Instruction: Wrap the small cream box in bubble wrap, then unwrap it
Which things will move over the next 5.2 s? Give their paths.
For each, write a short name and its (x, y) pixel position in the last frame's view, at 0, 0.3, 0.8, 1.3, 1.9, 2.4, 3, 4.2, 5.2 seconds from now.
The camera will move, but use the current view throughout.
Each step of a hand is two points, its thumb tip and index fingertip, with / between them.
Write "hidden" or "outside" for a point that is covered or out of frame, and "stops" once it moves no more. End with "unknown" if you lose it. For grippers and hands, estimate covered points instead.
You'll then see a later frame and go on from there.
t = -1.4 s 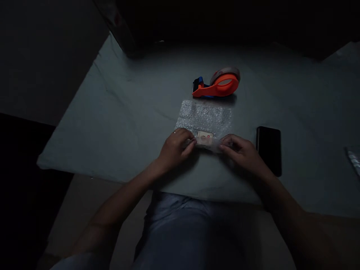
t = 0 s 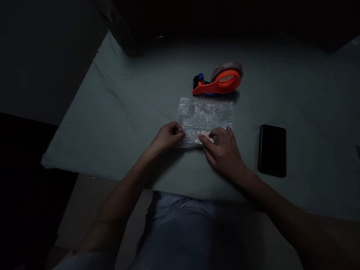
small cream box: (205, 138) (205, 151) (204, 163) (205, 165) (206, 165) (207, 166) hidden (205, 155) (203, 154)
bubble wrap sheet: (205, 123) (206, 137) (204, 145) (211, 146) (214, 149) (205, 146) stops
left hand: (186, 133)/(181, 133) (183, 147)/(182, 145) (186, 161)/(183, 160) (200, 162)/(207, 158) (204, 175)/(211, 169) (207, 175)/(212, 170) (200, 180)/(208, 174) (204, 149)/(204, 148) (210, 134)/(204, 134)
right hand: (206, 146)/(200, 136) (207, 160)/(199, 151) (211, 170)/(199, 163) (210, 174)/(204, 168) (233, 173)/(234, 168) (214, 168)/(213, 163) (216, 169)/(207, 152) (207, 161)/(204, 144) (207, 159)/(202, 146)

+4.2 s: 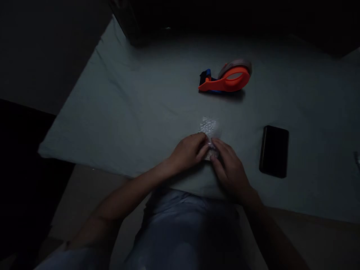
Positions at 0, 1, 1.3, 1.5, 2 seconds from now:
small cream box: (209, 152) (207, 151) (209, 151) (210, 145) (206, 159)
bubble wrap sheet: (209, 139) (208, 141) (209, 144) (209, 142) (206, 156)
left hand: (208, 146)/(208, 145) (214, 132)/(209, 131) (215, 135)/(213, 135) (214, 158)/(218, 139) (210, 160)/(215, 152)
right hand: (211, 158)/(209, 140) (210, 157)/(206, 143) (210, 155)/(210, 142) (214, 152)/(219, 136) (216, 152)/(210, 155)

